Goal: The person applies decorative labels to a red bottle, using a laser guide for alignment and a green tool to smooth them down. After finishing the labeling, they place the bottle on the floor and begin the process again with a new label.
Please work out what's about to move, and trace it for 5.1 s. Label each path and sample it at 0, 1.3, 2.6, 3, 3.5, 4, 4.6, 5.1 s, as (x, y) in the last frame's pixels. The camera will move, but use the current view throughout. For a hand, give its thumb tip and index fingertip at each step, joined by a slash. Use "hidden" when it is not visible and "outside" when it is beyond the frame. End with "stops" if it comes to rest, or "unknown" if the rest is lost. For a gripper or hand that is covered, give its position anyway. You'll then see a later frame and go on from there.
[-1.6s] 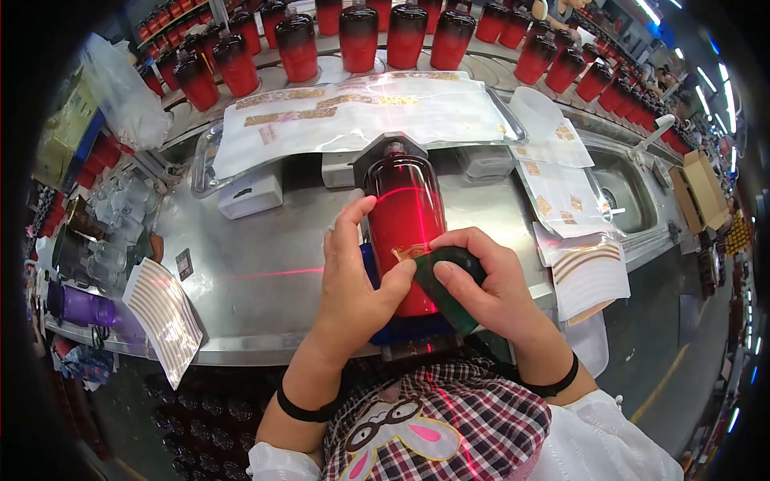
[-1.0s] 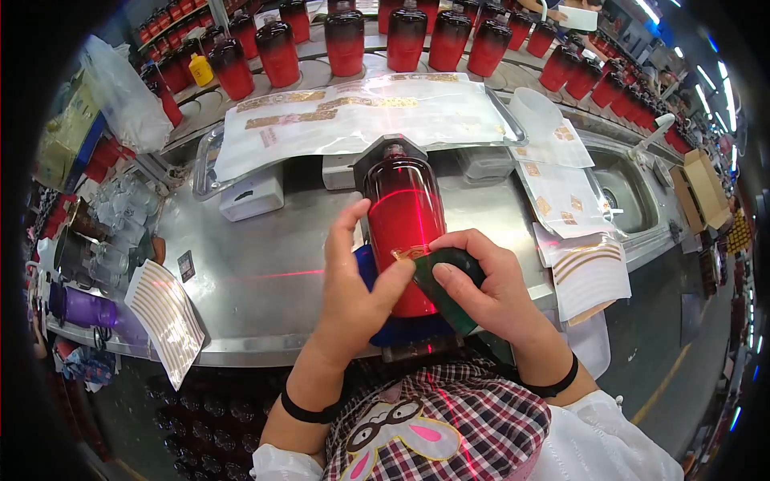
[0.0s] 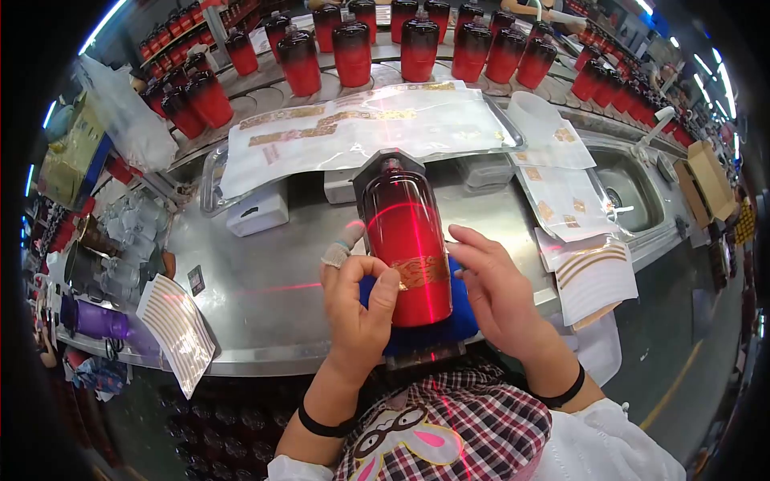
green scraper tool: hidden hidden (404, 225) (443, 272) (468, 280) hidden hidden hidden
thin gold strip label: (597, 265) (597, 265) (597, 265) (597, 265) (597, 265) (597, 265) (589, 269) (586, 289)
gold patterned decal: (420, 272) (414, 273) (418, 271) (409, 270) (392, 273) hidden hidden hidden
left hand: (392, 276)/(385, 276) (399, 267)/(387, 272) (424, 325)/(370, 277) (421, 317)/(383, 265) (417, 325)/(366, 273) (402, 316)/(360, 273) (406, 314)/(367, 271) (406, 313)/(367, 272)
right hand: (464, 278)/(450, 249) (451, 298)/(423, 266) (418, 239)/(409, 216) (443, 257)/(446, 235) (463, 267)/(467, 253) (556, 279)/(554, 260) (587, 285)/(582, 271) (587, 290)/(587, 280)

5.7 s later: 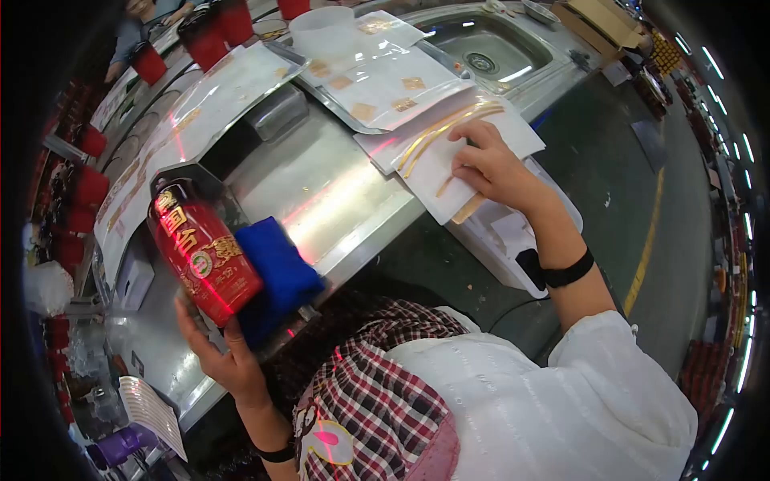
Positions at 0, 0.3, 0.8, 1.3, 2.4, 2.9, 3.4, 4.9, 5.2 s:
thin gold strip label: (450, 180) (412, 165) (226, 339) (215, 339) (223, 323) stops
gold patterned decal: hidden (212, 273) (226, 262) (226, 262) (226, 262) (226, 262) (226, 262) (220, 268) (227, 262)
left hand: (225, 316)/(180, 297) (238, 317)/(186, 299) (225, 334)/(228, 334) (212, 335)/(214, 336) (209, 325)/(207, 310) (219, 319)/(203, 303) (220, 319)/(203, 300) (239, 347)/(235, 342) (239, 345)/(233, 342)
right hand: (461, 172)/(464, 167) (434, 171)/(438, 168) (246, 323)/(232, 314) (236, 335)/(231, 322) (246, 309)/(248, 300) (246, 309)/(248, 300) (249, 306)/(254, 296) (244, 308)/(253, 291) (245, 311)/(254, 289)

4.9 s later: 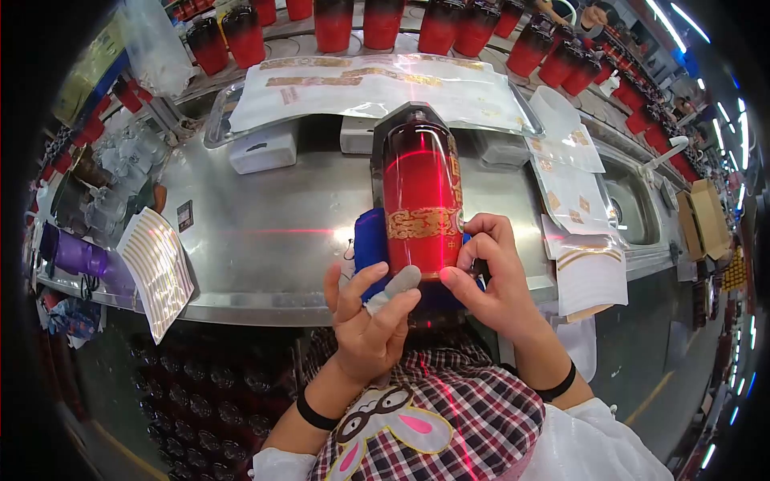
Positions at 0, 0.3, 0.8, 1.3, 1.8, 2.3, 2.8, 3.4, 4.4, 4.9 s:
red glass bottle: (421, 196) (421, 198) (424, 197) (431, 196) stops
thin gold strip label: (430, 275) (420, 275) (446, 274) (459, 272) stops
gold patterned decal: (422, 224) (423, 223) (419, 223) (419, 224) (421, 224) (410, 224) (403, 223) (405, 224) hidden hidden
left hand: (405, 303)/(414, 297) (387, 299)/(392, 293) (410, 306)/(421, 308) (423, 296)/(438, 299) (425, 289)/(443, 296) (419, 293)/(434, 294) (417, 295)/(431, 297) (421, 293)/(449, 297) stops
right hand: (443, 276)/(465, 269) (441, 278)/(464, 268) (464, 280)/(474, 270) (479, 279)/(480, 275) (485, 280)/(486, 273) (491, 278)/(496, 276) (491, 277)/(499, 277) (489, 272)/(491, 274) (481, 275)/(484, 274) (482, 275)/(483, 272)

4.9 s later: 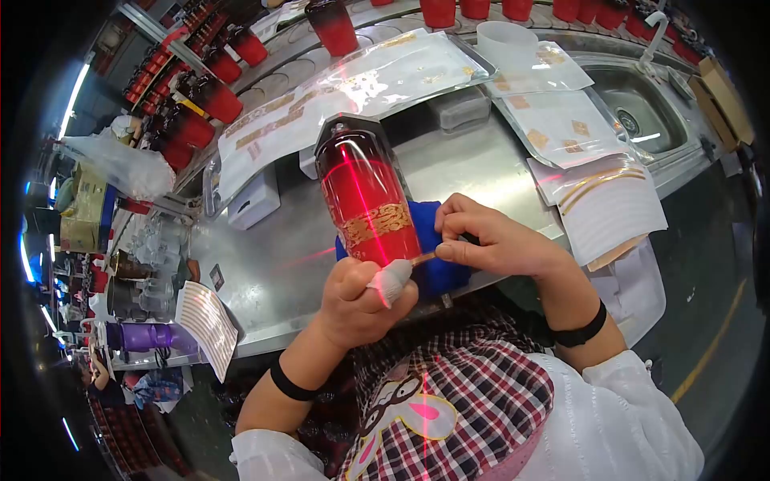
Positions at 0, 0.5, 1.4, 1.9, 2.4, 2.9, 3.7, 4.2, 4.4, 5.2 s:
green scraper tool: hidden hidden hidden hidden hidden hidden hidden (448, 245) (437, 257) (428, 260)
thin gold strip label: (420, 259) (415, 260) (412, 261) (409, 264) (408, 266) (402, 269) (402, 269) (402, 269) (390, 275) (383, 275)
gold patterned decal: hidden hidden hidden hidden (395, 216) (396, 216) (385, 221) (386, 220) (383, 220) (375, 225)
left hand: (396, 288)/(411, 286) (392, 294)/(404, 292) (392, 295)/(403, 290) (391, 295)/(405, 292) (390, 292)/(403, 295) (395, 265)/(378, 225) (389, 300)/(387, 281) (387, 295)/(381, 267) (382, 282)/(358, 245) (392, 271)/(337, 227)
right hand: (441, 257)/(450, 251) (437, 256)/(446, 250) (430, 257)/(440, 247) (428, 257)/(438, 246) (431, 256)/(441, 246) (436, 263)/(444, 250) (421, 273)/(432, 257) (447, 234)/(446, 210) (421, 242)/(422, 226) (421, 247)/(424, 234)

